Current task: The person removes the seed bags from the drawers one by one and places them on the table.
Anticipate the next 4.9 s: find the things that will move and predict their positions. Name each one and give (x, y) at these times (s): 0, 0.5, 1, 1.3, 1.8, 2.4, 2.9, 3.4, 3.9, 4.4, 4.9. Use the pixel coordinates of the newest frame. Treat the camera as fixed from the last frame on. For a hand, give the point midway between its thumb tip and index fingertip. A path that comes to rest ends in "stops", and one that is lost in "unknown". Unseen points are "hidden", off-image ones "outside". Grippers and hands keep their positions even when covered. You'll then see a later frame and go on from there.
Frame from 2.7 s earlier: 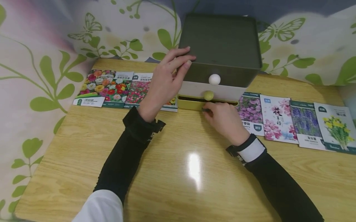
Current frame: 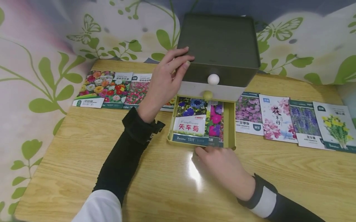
blue cornflower seed packet: (191, 119) (191, 119) (190, 119) (192, 119) (198, 119) (199, 120) (199, 120) (199, 120) (199, 119) (199, 119) (189, 135)
left hand: (191, 64) (186, 65) (173, 82) (179, 96) (190, 117) (190, 121) (191, 119) (190, 118) (193, 112) (190, 114) (178, 129)
right hand: (199, 152) (197, 146) (188, 136) (190, 137) (197, 136) (204, 133) (207, 122) (209, 117) (209, 118) (210, 120) (202, 141)

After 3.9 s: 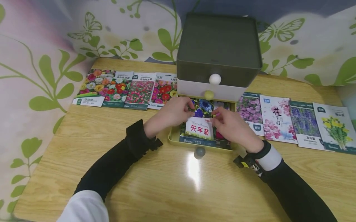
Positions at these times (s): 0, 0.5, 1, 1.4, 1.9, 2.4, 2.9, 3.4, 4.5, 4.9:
blue cornflower seed packet: (200, 119) (200, 119) (190, 135) (172, 156) (157, 173) (154, 168) stops
left hand: (193, 112) (190, 114) (178, 129) (162, 148) (148, 164) (147, 160) (147, 157) (160, 131) (192, 123) (194, 112)
right hand: (210, 118) (211, 120) (203, 141) (187, 164) (171, 180) (167, 171) (167, 171) (188, 155) (209, 122) (210, 121)

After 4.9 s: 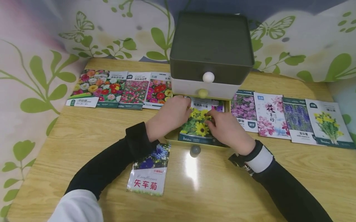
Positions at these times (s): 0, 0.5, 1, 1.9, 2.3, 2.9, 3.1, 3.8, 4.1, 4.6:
yellow sunflower seed packet: (197, 121) (197, 121) (194, 124) (176, 152) (168, 175) (171, 181) (174, 181) (179, 182) (181, 178) (182, 178)
left hand: (189, 110) (186, 104) (184, 111) (169, 136) (157, 159) (163, 165) (166, 164) (172, 163) (173, 159) (171, 155)
right hand: (205, 119) (205, 117) (207, 120) (197, 149) (189, 168) (191, 171) (193, 170) (196, 169) (198, 165) (201, 161)

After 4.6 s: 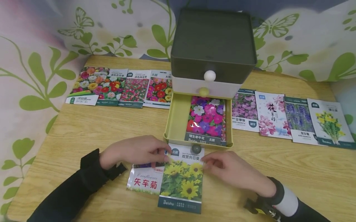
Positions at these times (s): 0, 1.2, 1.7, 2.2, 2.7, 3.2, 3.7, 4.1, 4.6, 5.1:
pink and purple petunia seed packet: (206, 119) (204, 120) (203, 119) (201, 119) (203, 119) (207, 124) (207, 123) (212, 130) (228, 160) (228, 184)
left hand: (172, 155) (193, 125) (188, 128) (192, 115) (188, 110) (194, 116) (191, 111) (196, 121) (210, 152) (211, 178)
right hand: (202, 161) (211, 124) (210, 121) (209, 118) (211, 115) (218, 117) (216, 123) (223, 125) (240, 149) (242, 176)

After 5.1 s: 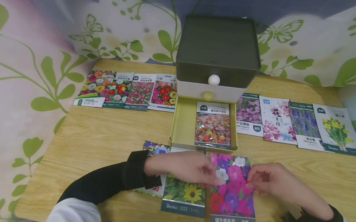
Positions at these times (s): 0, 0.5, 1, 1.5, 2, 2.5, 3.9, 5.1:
pink and purple petunia seed packet: (231, 188) (229, 189) (223, 185) (222, 191) stops
mixed wildflower seed packet: (213, 125) (213, 125) (213, 125) (213, 125) (213, 125) (207, 124) (203, 123) (219, 130)
left hand: (215, 181) (214, 181) (212, 177) (212, 150) (210, 139) (203, 138) (194, 122) (205, 119)
right hand: (245, 180) (241, 177) (235, 172) (238, 162) (234, 148) (217, 134) (211, 115) (230, 124)

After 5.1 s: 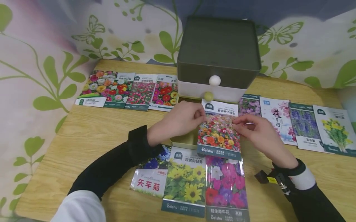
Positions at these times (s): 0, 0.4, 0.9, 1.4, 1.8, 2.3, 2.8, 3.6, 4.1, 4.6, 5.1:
mixed wildflower seed packet: (220, 129) (251, 153) (266, 178) (262, 185) (261, 188) (261, 187) (257, 188) stops
left hand: (205, 119) (228, 147) (246, 174) (246, 184) (245, 189) (245, 188) (240, 149) (195, 73) (195, 60) (195, 64) (196, 65)
right hand: (230, 124) (256, 137) (269, 160) (272, 176) (270, 177) (271, 176) (250, 170) (221, 168) (205, 159) (199, 155) (199, 152)

